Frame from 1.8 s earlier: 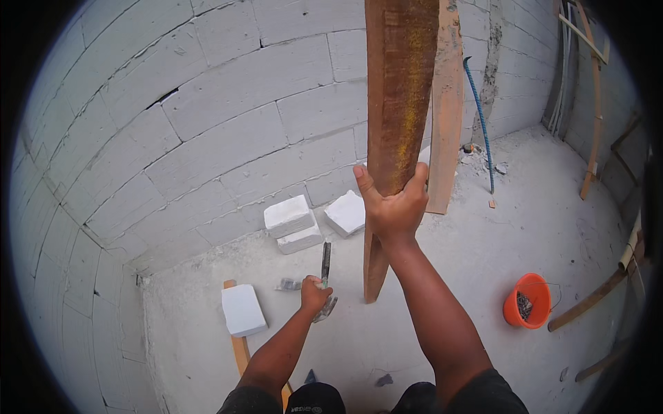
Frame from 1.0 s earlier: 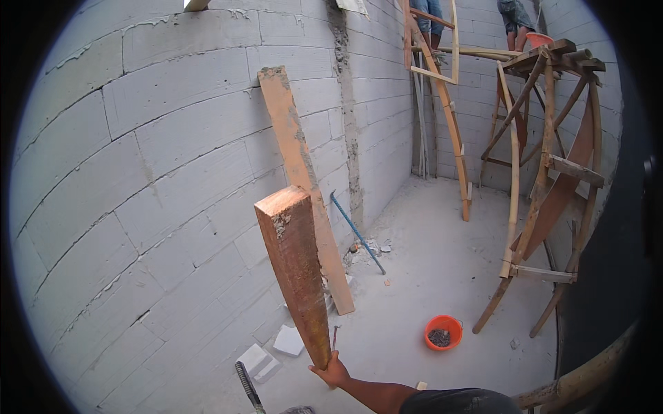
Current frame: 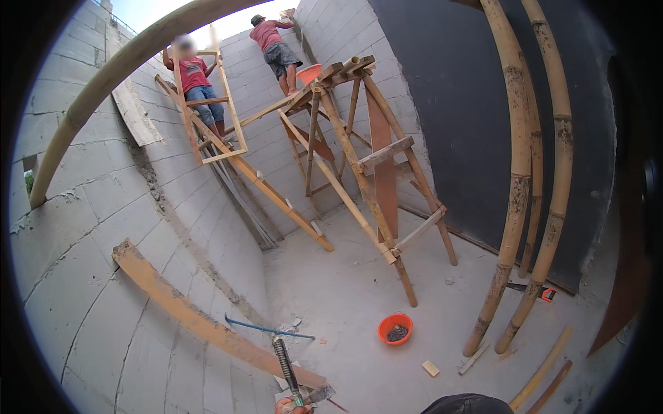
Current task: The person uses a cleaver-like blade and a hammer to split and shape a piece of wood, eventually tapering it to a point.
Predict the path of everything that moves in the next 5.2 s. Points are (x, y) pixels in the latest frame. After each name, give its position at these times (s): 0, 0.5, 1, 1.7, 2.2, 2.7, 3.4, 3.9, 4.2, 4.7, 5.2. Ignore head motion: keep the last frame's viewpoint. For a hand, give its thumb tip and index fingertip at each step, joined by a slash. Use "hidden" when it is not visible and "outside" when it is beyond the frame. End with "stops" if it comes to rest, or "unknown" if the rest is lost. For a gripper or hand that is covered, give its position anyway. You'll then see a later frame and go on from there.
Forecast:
claw hammer with green and black handle: (291, 380) (338, 383) (359, 378) (392, 391) (352, 385) (328, 378) (295, 388) (319, 390) (331, 391) (345, 385) (351, 397)
cleaver-like blade with wooden handle: (317, 395) (341, 393) (352, 391) (374, 364) (406, 330) (355, 335) (338, 336) (298, 328) (277, 325) (265, 328) (321, 306)
left hand: (302, 404)/(298, 402) (343, 404)/(329, 393) (360, 404)/(349, 389) outside/(367, 381) (365, 405)/(359, 381) (334, 395)/(328, 374) (309, 392)/(311, 385) (344, 390)/(333, 380) (321, 384)/(344, 374) (330, 373)/(333, 371) (349, 380)/(336, 381)
right hand: outside/(361, 412) (408, 396)/(413, 404) (375, 388)/outside (371, 369)/(366, 376) (402, 338)/(392, 339) (369, 379)/(374, 375) (388, 374)/(361, 360) (331, 354)/(328, 352) (319, 337)/(315, 339) (373, 316)/(335, 352) (380, 394)/(374, 381)

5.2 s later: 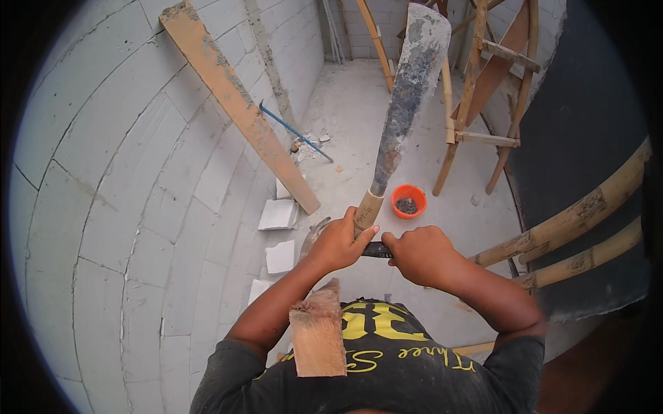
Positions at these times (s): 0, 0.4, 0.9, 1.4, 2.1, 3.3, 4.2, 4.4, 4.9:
reddish-brown wooden beam: (319, 321) (319, 321) (344, 303) (350, 260) (332, 214) (330, 218) (169, 235) (216, 229) (291, 239)
claw hammer with green and black handle: (365, 248) (362, 267) (330, 233) (319, 210) (348, 210) (312, 174) (429, 211) (480, 218) (588, 168)
cleaver-like blade with wooden handle: (397, 129) (366, 144) (293, 122) (279, 137) (285, 117) (322, 137) (292, 161) (297, 149) (292, 130)
left hand: (375, 228)/(358, 220) (347, 213)/(336, 216) (270, 218)/(289, 207) (267, 288)/(290, 251) (234, 253)/(208, 220) (228, 209)/(193, 197) (216, 209)/(189, 191) (210, 200)/(185, 186) (194, 201)/(166, 193)
right hand: (395, 264)/(399, 245) (392, 295)/(400, 285) (348, 298)/(339, 268) (342, 274)/(333, 262) (337, 236)/(333, 220) (342, 234)/(329, 226) (448, 240)/(420, 227) (479, 257)/(466, 244) (563, 225)/(568, 197)

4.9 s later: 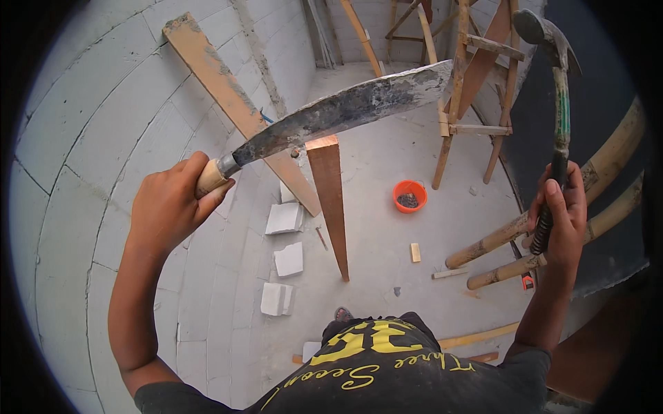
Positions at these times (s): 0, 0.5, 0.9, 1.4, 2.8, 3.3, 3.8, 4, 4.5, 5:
reddish-brown wooden beam: (330, 202) (332, 210) (327, 207) (316, 205) (314, 211) (315, 209) (313, 202) (316, 201) (328, 191) (325, 191)
claw hammer with green and black handle: (561, 129) (461, 75) (434, 35) (413, 58) hidden hidden outside (417, 56) (479, 26) (413, 87)
cleaver-like blade with wooden handle: (316, 121) (312, 120) (314, 120) (302, 123) (304, 124) (303, 124) (299, 122) (303, 122) (323, 113) (316, 116)
left hand: (228, 186)/(201, 180) (230, 185)/(202, 181) (228, 178)/(204, 171) (224, 178)/(202, 167) (217, 179)/(195, 171) (222, 176)/(196, 166) (237, 183)/(203, 162) (247, 186)/(213, 162) (235, 172)/(223, 165) (223, 166)/(219, 162)
right hand: (548, 177)/(550, 157) (507, 119)/(498, 120) (483, 74)/(472, 69) (461, 74)/(460, 67) unknown

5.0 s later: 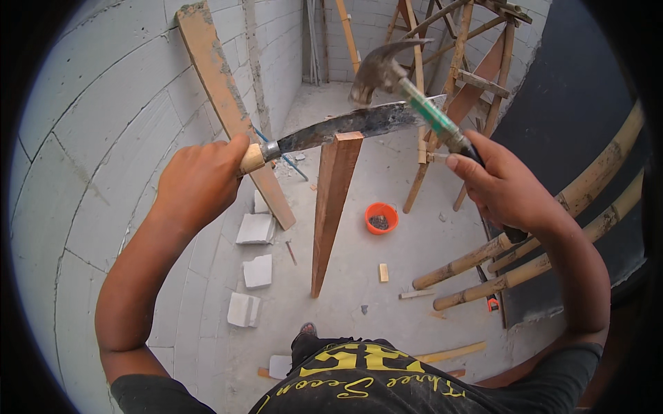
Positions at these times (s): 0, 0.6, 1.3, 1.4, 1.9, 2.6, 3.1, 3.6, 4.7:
reddish-brown wooden beam: (331, 202) (325, 205) (324, 201) (320, 201) (317, 202) (321, 208) (322, 207) (323, 209) (325, 202)
claw hammer with green and black handle: (435, 119) (455, 112) (518, 59) (433, 131) (432, 135) (540, 82) (550, 101) (507, 145) (487, 147)
cleaver-like blade with wooden handle: (334, 129) (326, 135) (321, 134) (313, 140) (309, 146) (325, 148) (329, 151) (333, 156) (335, 162)
left hand: (231, 163)/(229, 157) (224, 166)/(225, 160) (221, 165)/(218, 162) (218, 165)/(216, 163) (217, 164)/(216, 162) (240, 158)/(239, 159) (248, 157)/(250, 155) (256, 156)/(257, 158) (266, 171)/(267, 167)
right hand: (469, 134)/(467, 142) (464, 149)/(461, 157) (494, 111)/(495, 129) (455, 160)/(460, 170) (446, 168)/(454, 183) (513, 125)/(511, 138) (512, 144)/(509, 160) (492, 175)/(490, 184) (483, 181)/(482, 191)

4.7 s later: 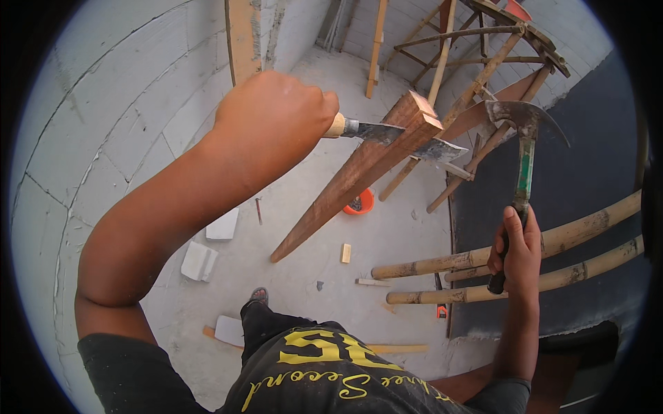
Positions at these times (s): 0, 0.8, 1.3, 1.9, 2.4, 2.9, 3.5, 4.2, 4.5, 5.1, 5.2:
reddish-brown wooden beam: (355, 174) (362, 168) (368, 166) (371, 169) (368, 175) (372, 177) (373, 177) (381, 166) (387, 169) (363, 197) (365, 206)
claw hammer with green and black handle: (524, 176) (482, 191) (478, 197) (544, 187) (542, 189) (576, 203) (487, 209) (480, 206) (503, 205) (476, 227) (464, 233)
cleaver-like blade with wooden handle: (381, 134) (381, 133) (377, 137) (380, 149) (379, 156) (379, 160) (380, 161) (374, 158) (365, 177) (327, 225) (325, 232)
left hand: (294, 117)/(297, 112) (298, 122)/(299, 116) (302, 143)/(296, 125) (299, 161)/(293, 141) (300, 175)/(294, 155) (303, 173)/(299, 154) (307, 172)/(304, 153) (313, 184)/(298, 152) (306, 212)/(282, 176) (256, 253)/(231, 229) (258, 258)/(234, 234)
right hand: (511, 204)/(505, 212) (475, 215)/(477, 225) (473, 226)/(473, 236) (522, 215)/(519, 227) (522, 217)/(519, 228) (527, 220)/(522, 230) (477, 225)/(474, 234) (465, 232)/(465, 241) (485, 231)/(482, 236) (456, 268)/(457, 260) (449, 275)/(451, 264)

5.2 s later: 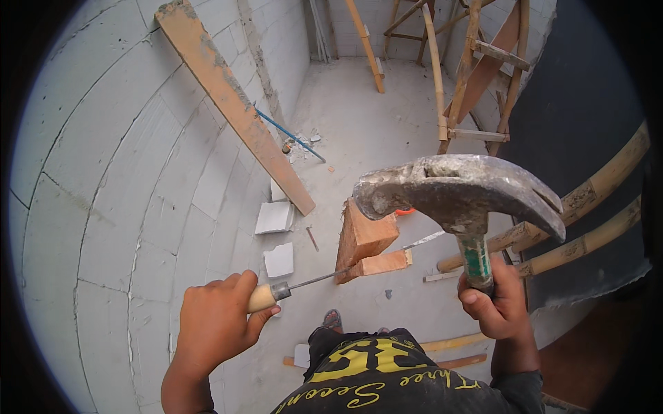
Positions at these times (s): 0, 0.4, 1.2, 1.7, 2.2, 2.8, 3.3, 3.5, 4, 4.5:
reddish-brown wooden beam: (363, 240) (361, 256) (378, 213) (401, 213) (430, 238) (433, 242) (429, 245) (415, 241) (421, 236) (424, 237)
claw hammer with green and black handle: (472, 243) (465, 260) (595, 226) (541, 231) (543, 228) (599, 258) (601, 276) (523, 257) (535, 248) (546, 242)
cleaver-like blade with wooden handle: (329, 276) (324, 283) (346, 227) (373, 227) (401, 249) (404, 253) (406, 252) (394, 249) (394, 250) (398, 253)
left hand: (274, 312)/(246, 299) (275, 315)/(245, 301) (279, 215)/(267, 249) (310, 228)/(301, 256) (347, 243)/(337, 266) (364, 245)/(352, 274) (366, 242)/(355, 269) (361, 238)/(349, 266) (358, 244)/(348, 270) (364, 245)/(355, 273)
right hand: (458, 297)/(463, 281) (454, 309)/(452, 284) (562, 254)/(546, 253) (524, 270)/(522, 275) (530, 265)/(525, 272) (566, 271)/(556, 276) (562, 277)/(552, 282) (507, 284)/(505, 291) (517, 277)/(514, 279) (529, 268)/(525, 279)

